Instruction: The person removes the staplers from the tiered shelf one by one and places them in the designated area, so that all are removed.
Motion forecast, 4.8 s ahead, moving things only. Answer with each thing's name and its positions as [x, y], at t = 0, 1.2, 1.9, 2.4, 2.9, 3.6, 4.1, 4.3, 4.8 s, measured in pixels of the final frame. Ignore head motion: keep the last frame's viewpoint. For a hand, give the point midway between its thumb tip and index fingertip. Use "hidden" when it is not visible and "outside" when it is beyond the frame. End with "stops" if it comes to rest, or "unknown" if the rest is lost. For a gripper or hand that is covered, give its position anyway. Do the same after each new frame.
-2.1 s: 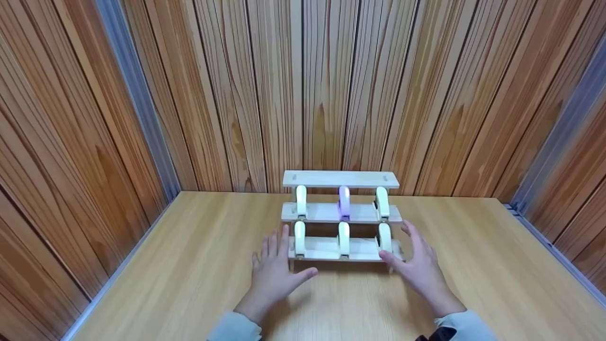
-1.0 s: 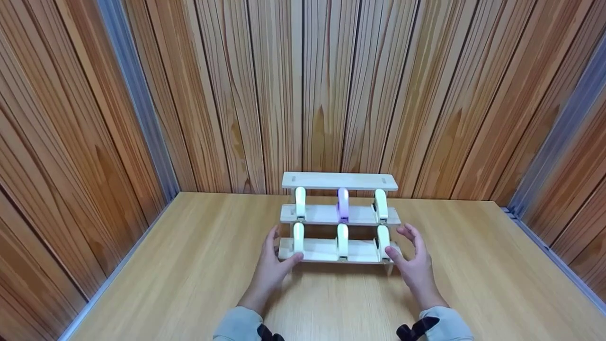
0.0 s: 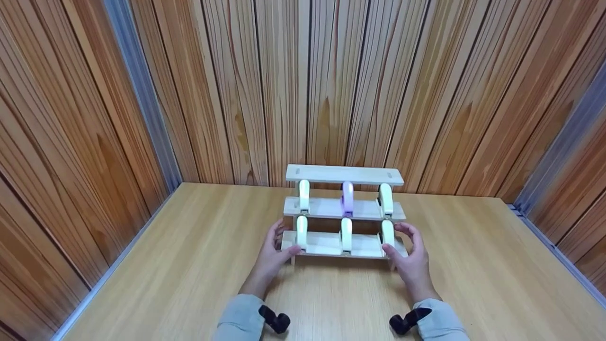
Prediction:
right hand: [395, 233] [390, 241] [389, 247] [388, 248] [389, 247] [389, 249] [392, 243] stops

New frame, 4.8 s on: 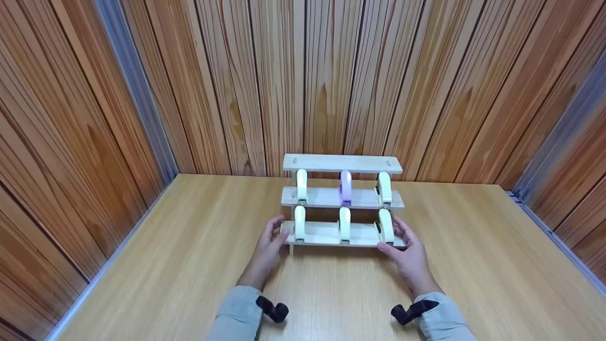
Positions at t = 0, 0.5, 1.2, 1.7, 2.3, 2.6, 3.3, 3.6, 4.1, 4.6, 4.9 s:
pale green stapler: [385, 225] [386, 226] [393, 228] [401, 229] [412, 231] [417, 231] [424, 231] [432, 231] [431, 232] [426, 232] [422, 232]
right hand: [391, 229] [389, 232] [396, 234] [404, 234] [415, 235] [420, 235] [429, 236] [436, 236] [435, 236] [430, 236] [426, 234]

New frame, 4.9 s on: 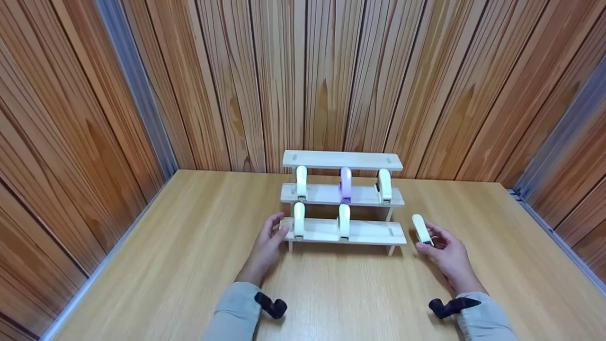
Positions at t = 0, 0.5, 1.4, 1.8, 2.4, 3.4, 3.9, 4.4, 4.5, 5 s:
pale green stapler: [421, 229] [420, 229] [416, 227] [415, 224] [413, 220] stops
right hand: [426, 232] [423, 234] [418, 233] [418, 231] [417, 226] [419, 224] [429, 220] [418, 224] [414, 224] [389, 226]

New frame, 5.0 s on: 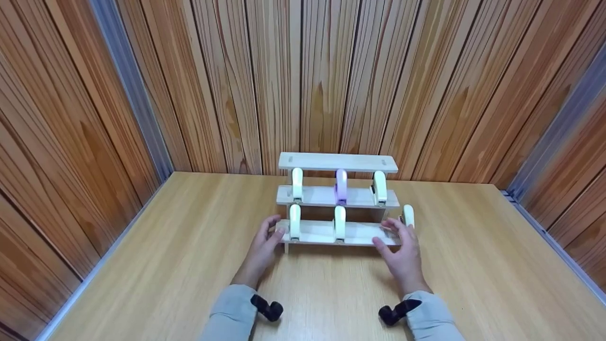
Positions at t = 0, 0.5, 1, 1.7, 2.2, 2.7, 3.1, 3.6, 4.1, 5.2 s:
pale green stapler: [339, 223] [339, 223] [339, 223] [339, 223] [339, 223] [339, 223] [339, 223] [340, 224] [341, 228] [368, 231]
right hand: [384, 227] [368, 230] [352, 234] [344, 234] [343, 236] [343, 237] [342, 236] [343, 238] [344, 242] [372, 245]

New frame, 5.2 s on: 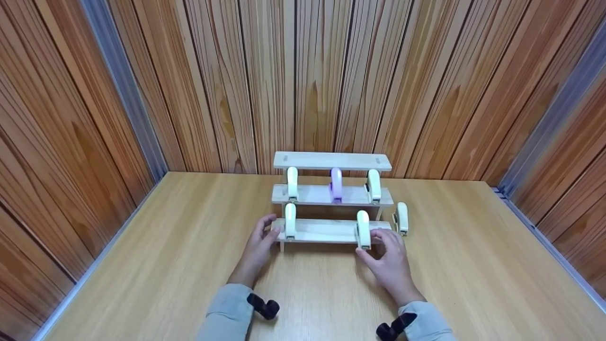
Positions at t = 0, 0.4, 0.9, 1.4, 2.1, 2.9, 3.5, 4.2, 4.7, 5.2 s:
pale green stapler: [363, 229] [378, 229] [399, 228] [417, 228] [427, 223] [425, 219] [420, 220] [420, 221] [426, 219] [426, 219]
right hand: [367, 243] [382, 243] [402, 242] [420, 240] [429, 233] [427, 229] [421, 231] [424, 233] [427, 231] [429, 230]

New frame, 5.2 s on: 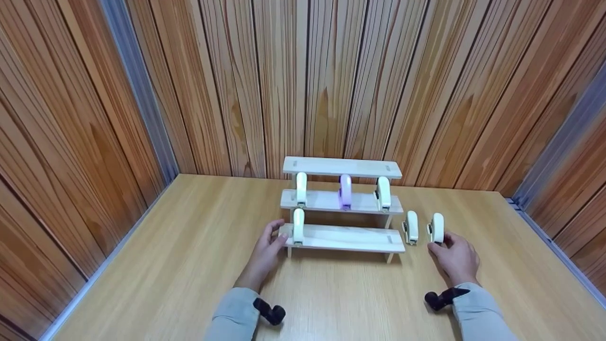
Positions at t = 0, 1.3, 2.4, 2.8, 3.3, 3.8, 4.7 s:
right hand: [439, 241] [426, 241] [374, 234] [361, 235] [341, 236] [326, 236] [302, 239]

